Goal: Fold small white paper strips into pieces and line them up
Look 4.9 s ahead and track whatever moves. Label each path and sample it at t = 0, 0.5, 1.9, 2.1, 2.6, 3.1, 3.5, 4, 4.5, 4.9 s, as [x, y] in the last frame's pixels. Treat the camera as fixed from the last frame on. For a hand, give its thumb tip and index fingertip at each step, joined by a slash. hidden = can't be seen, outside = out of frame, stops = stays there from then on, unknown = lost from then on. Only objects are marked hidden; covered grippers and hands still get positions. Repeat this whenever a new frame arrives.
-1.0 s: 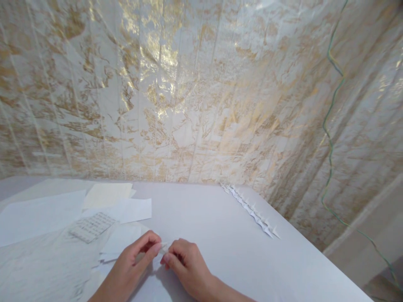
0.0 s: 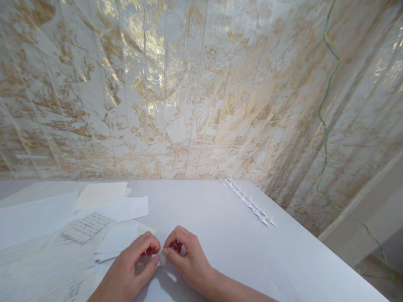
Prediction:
left hand: [158, 255]/[153, 263] [162, 254]/[157, 265] [155, 268]/[165, 264] [156, 267]/[165, 266] [160, 261]/[161, 271] [164, 253]/[165, 262] [164, 251]/[164, 256] [164, 252]/[164, 258] [169, 248]/[165, 254] [167, 249]/[164, 256]
right hand: [166, 253]/[165, 256] [165, 256]/[169, 260] [168, 262]/[169, 266] [165, 265]/[169, 265] [171, 257]/[171, 260] [175, 248]/[170, 252] [168, 251]/[168, 253] [163, 257]/[166, 252] stops

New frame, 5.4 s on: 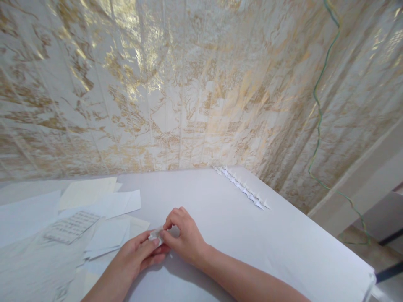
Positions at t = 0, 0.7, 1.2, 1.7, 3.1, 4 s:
left hand: [162, 235]/[164, 235] [168, 243]/[167, 243] [162, 236]/[164, 244] [162, 235]/[163, 245] [161, 235]/[163, 248] [166, 241]/[163, 243]
right hand: [162, 234]/[165, 235] [163, 240]/[154, 245] [164, 234]/[157, 233] [160, 232]/[164, 235] [161, 229]/[166, 236] [161, 225]/[168, 235]

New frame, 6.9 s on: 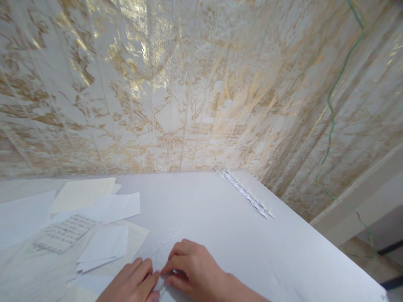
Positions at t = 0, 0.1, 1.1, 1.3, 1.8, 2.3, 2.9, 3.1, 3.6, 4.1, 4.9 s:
small folded white paper piece: [161, 284] [161, 284] [167, 281] [165, 282] [164, 282] [163, 284] [161, 252] [156, 251] [159, 253] [157, 260] [157, 253]
right hand: [162, 285]/[160, 279] [165, 279]/[162, 282] [167, 278]/[170, 275] [164, 282]/[167, 274] [162, 285]/[167, 274] [162, 282]/[168, 272] [165, 245]/[166, 249] [161, 253]/[164, 251] [164, 249]/[165, 257] [165, 258]/[158, 267] [158, 244]/[161, 250]

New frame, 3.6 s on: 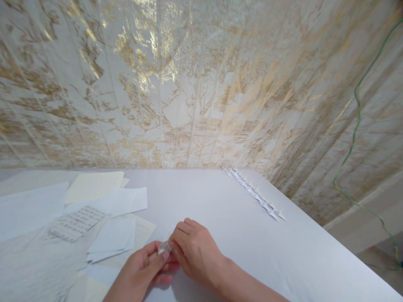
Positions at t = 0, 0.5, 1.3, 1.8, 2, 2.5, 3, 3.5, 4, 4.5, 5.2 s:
left hand: [175, 248]/[174, 256] [179, 256]/[179, 261] [168, 243]/[173, 260] [168, 244]/[169, 265] [169, 245]/[170, 266] [169, 245]/[170, 266] [167, 248]/[169, 270] [172, 247]/[176, 263] [176, 251]/[176, 252] [172, 247]/[172, 247] [167, 243]/[161, 239]
right hand: [171, 244]/[172, 252] [172, 253]/[165, 261] [165, 239]/[168, 245] [164, 239]/[172, 244] [167, 234]/[173, 242] [168, 237]/[173, 244] [162, 240]/[171, 240] [168, 236]/[176, 243] [169, 231]/[178, 240] [171, 228]/[178, 239] [169, 241]/[165, 243]

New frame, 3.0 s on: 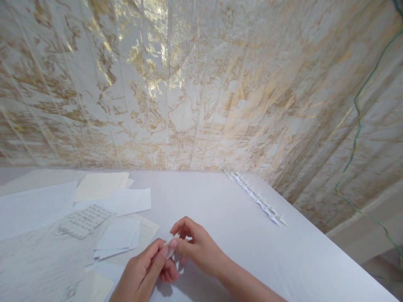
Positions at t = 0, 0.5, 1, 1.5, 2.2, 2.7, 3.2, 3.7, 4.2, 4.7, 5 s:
small folded white paper piece: [171, 247] [171, 247] [170, 245] [171, 242] [164, 243] [166, 240] [168, 240] [169, 245] [164, 235] [167, 237] [168, 240]
left hand: [171, 247]/[173, 270] [176, 246]/[179, 263] [180, 251]/[178, 253] [177, 246]/[176, 248] [172, 242]/[165, 239] [169, 241]/[168, 238] [169, 238]/[165, 248] [169, 244]/[166, 252] [161, 232]/[158, 242] [167, 241]/[165, 241] [171, 239]/[166, 248]
right hand: [167, 239]/[175, 240] [173, 235]/[179, 243] [174, 231]/[181, 241] [175, 228]/[181, 239] [173, 241]/[169, 243] [172, 238]/[169, 241] [172, 237]/[171, 240] [171, 239]/[174, 245] [185, 219]/[187, 228] [170, 236]/[172, 243] [169, 240]/[171, 235]

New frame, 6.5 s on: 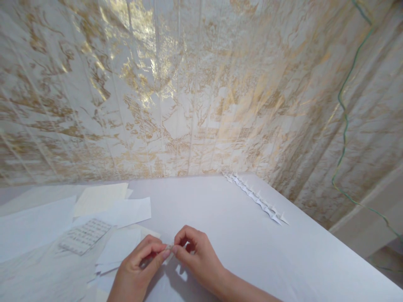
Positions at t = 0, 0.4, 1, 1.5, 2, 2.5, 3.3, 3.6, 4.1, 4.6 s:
small folded white paper piece: [169, 251] [168, 252] [168, 253] [168, 253] [169, 251] [169, 257] [169, 250] [171, 243] [173, 238] [176, 234]
left hand: [172, 249]/[166, 260] [169, 247]/[164, 261] [170, 248]/[164, 262] [170, 247]/[167, 250] [168, 247]/[165, 251] [169, 246]/[167, 253] [171, 245]/[168, 255] [173, 242]/[169, 259] [173, 245]/[166, 264] unknown
right hand: [171, 249]/[175, 252] [170, 250]/[175, 252] [173, 255]/[174, 258] [173, 252]/[172, 253] [170, 251]/[170, 253] [172, 251]/[171, 253] [168, 244]/[176, 250] [168, 237]/[174, 245] [169, 236]/[174, 242] [169, 232]/[174, 237]

